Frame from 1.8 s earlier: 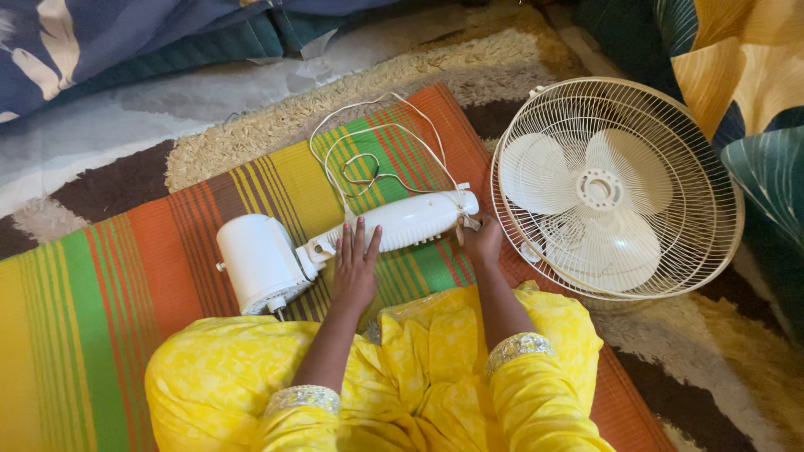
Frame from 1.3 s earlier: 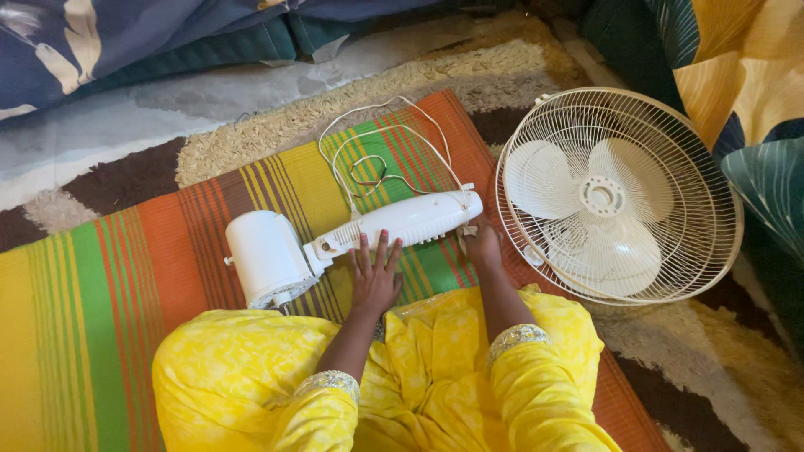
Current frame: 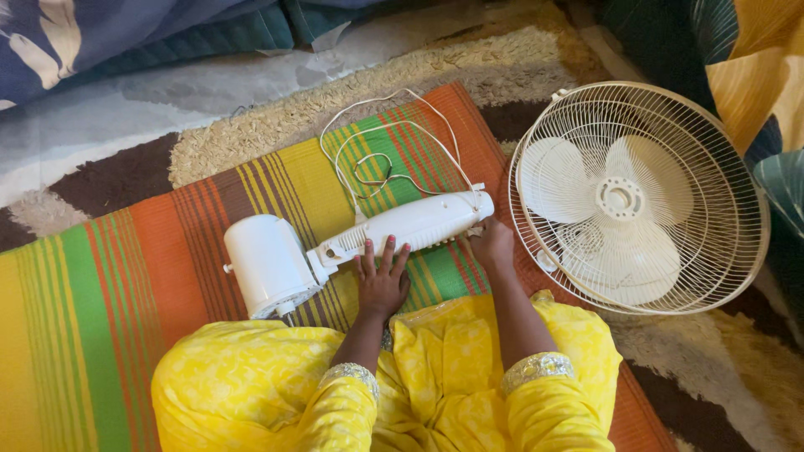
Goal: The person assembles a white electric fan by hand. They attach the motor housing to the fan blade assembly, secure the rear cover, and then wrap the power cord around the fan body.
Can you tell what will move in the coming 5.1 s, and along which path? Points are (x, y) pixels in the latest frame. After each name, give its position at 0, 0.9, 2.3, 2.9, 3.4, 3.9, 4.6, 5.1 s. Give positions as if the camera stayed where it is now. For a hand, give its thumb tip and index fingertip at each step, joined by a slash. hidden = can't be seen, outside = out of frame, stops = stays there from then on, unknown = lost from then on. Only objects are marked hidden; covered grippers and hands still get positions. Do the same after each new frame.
white fan body with motor housing and cord: (392, 227) (391, 226) (395, 235) (387, 234) (384, 236) stops
small beige wiping cloth: (476, 230) (472, 232) (468, 239) (465, 240) (468, 240) (475, 238) (473, 239) (448, 247)
left hand: (406, 276)/(406, 247) (405, 275)/(406, 246) (361, 246)/(380, 215) (359, 239)/(365, 220) (333, 253)/(358, 220) (337, 248)/(357, 225) (339, 247)/(357, 221) (344, 250)/(353, 224)
right hand: (469, 231)/(479, 228) (463, 232)/(474, 226) (469, 242)/(471, 231) (465, 243)/(469, 231) (470, 244)/(472, 231) (477, 244)/(481, 233) (471, 240)/(479, 234) (451, 256)/(453, 238)

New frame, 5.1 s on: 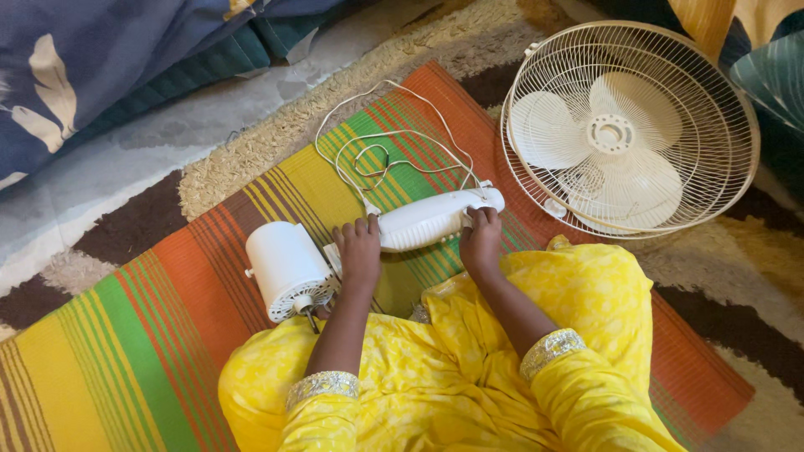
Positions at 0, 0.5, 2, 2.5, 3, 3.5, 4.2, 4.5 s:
small beige wiping cloth: (466, 220) (461, 221) (465, 217) (475, 215) (457, 224) (420, 240) (407, 251) (418, 240)
left hand: (367, 243)/(370, 216) (388, 269)/(393, 230) (389, 254)/(394, 233) (386, 255)/(396, 234) (389, 255)/(394, 234) (386, 256)/(394, 235) stops
right hand: (471, 227)/(469, 210) (462, 230)/(461, 210) (477, 226)/(467, 211) (477, 229)/(479, 210) (458, 235)/(461, 214) (426, 253)/(425, 234) (413, 267)/(411, 254) (426, 248)/(427, 234)

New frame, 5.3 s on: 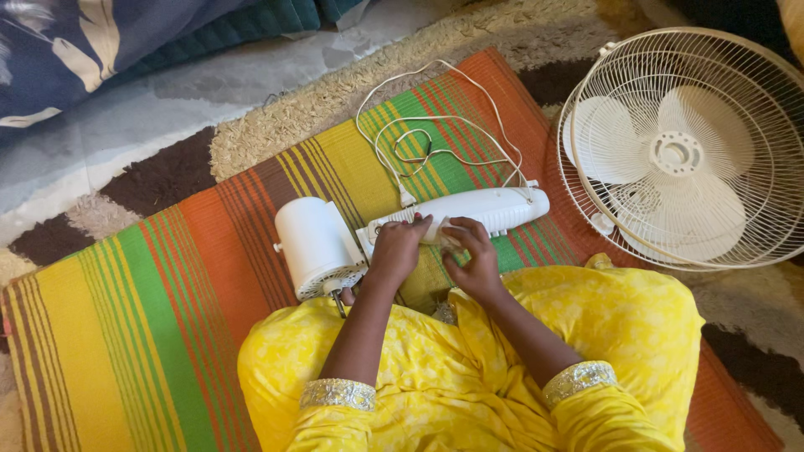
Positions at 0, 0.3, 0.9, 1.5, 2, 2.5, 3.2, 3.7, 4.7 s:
small beige wiping cloth: (440, 234) (429, 239) (431, 243) (434, 240) (434, 242) (436, 250) (436, 243) (438, 240) (450, 257)
left hand: (410, 238)/(432, 219) (408, 244)/(429, 206) (415, 245)/(428, 209) (413, 243)/(428, 210) (418, 246)/(428, 214) (432, 240)/(424, 217) stops
right hand: (448, 254)/(445, 231) (437, 251)/(429, 235) (443, 268)/(429, 248) (452, 261)/(433, 247) (452, 268)/(435, 249) (453, 276)/(435, 253) (450, 260)/(438, 244) (457, 262)/(439, 248) (463, 263)/(444, 253)

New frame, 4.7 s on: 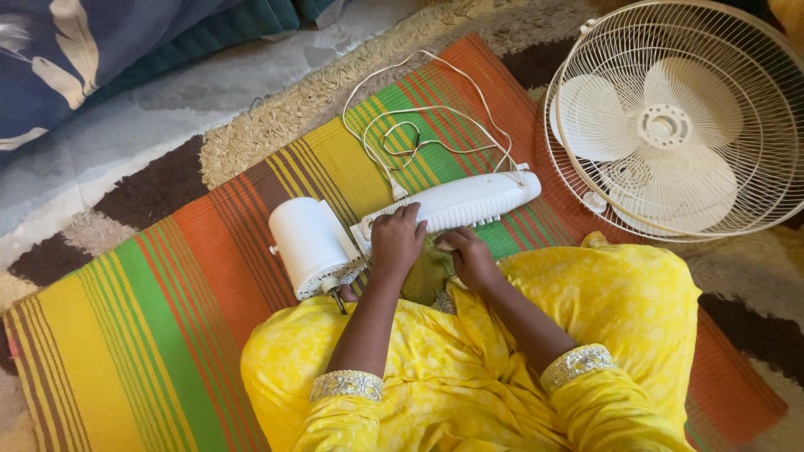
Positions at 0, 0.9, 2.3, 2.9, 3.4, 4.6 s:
small beige wiping cloth: (443, 245) (451, 226) (452, 224) (450, 236) (474, 228) (467, 230)
left hand: (424, 223)/(416, 205) (425, 223)/(416, 206) (426, 228)/(418, 207) (436, 227)/(416, 194) (439, 232)/(424, 196) (427, 236)/(424, 197)
right hand: (457, 250)/(437, 241) (449, 227)/(454, 215) (454, 227)/(455, 214) (448, 237)/(451, 230) (466, 227)/(476, 221) (462, 228)/(469, 224)

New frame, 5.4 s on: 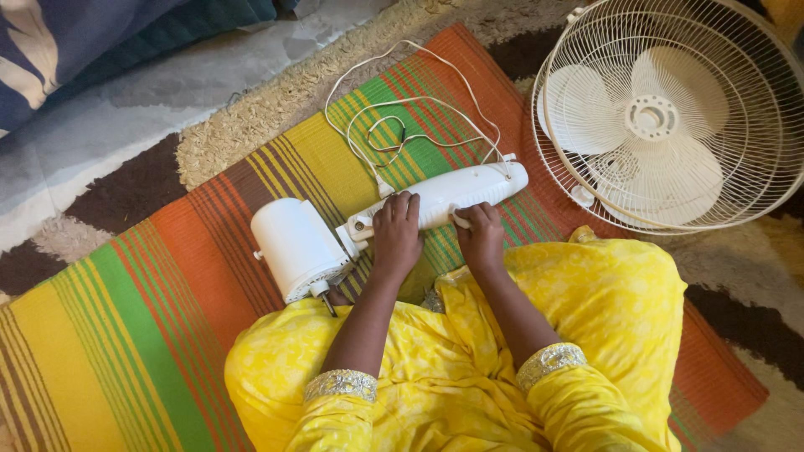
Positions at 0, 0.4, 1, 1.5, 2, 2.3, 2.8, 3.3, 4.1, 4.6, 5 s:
small beige wiping cloth: (459, 218) (461, 227) (463, 210) (464, 208) (472, 217) (477, 216) (476, 207) (486, 206) (493, 195) (466, 198) (440, 221)
right hand: (455, 218)/(461, 214) (456, 224)/(463, 222) (460, 209)/(466, 204) (464, 207)/(465, 202) (464, 214)/(472, 211) (468, 215)/(475, 211) (470, 207)/(475, 201) (474, 198)/(480, 198) (485, 192)/(504, 178) (457, 214)/(465, 191) (449, 237)/(440, 214)

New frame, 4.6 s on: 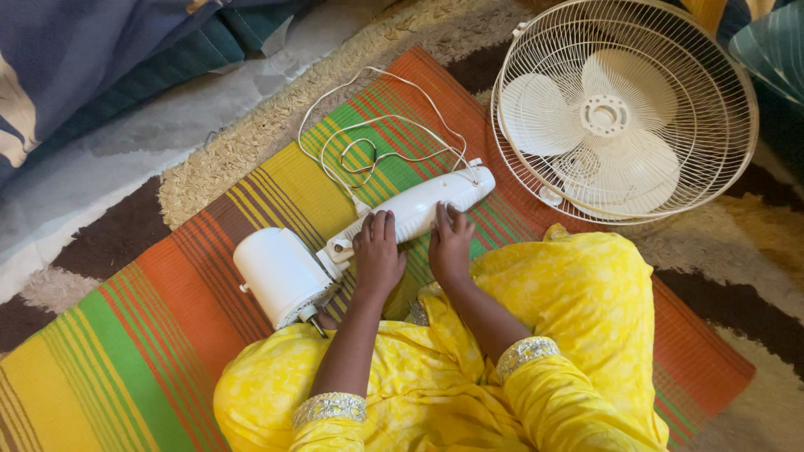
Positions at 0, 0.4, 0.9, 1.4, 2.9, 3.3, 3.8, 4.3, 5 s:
white fan body with motor housing and cord: (401, 216) (401, 214) (400, 221) (397, 232) (403, 216) (409, 222) (410, 230) stops
small beige wiping cloth: (441, 211) (418, 236) (481, 179) (481, 181) (495, 179) (503, 173) (500, 174) (489, 184) (427, 223)
left hand: (405, 254)/(390, 213) (403, 256)/(389, 214) (360, 283)/(344, 244) (352, 291)/(325, 245) (351, 254)/(349, 239) (355, 252)/(353, 243) (371, 260)/(367, 243) (394, 276)/(383, 234) (395, 273)/(382, 236)
right hand: (434, 228)/(439, 205) (428, 251)/(416, 229) (492, 180)/(480, 168) (493, 180)/(481, 167) (493, 187)/(497, 174) (502, 179)/(510, 165) (502, 177)/(500, 163) (487, 192)/(486, 176) (435, 246)/(423, 225)

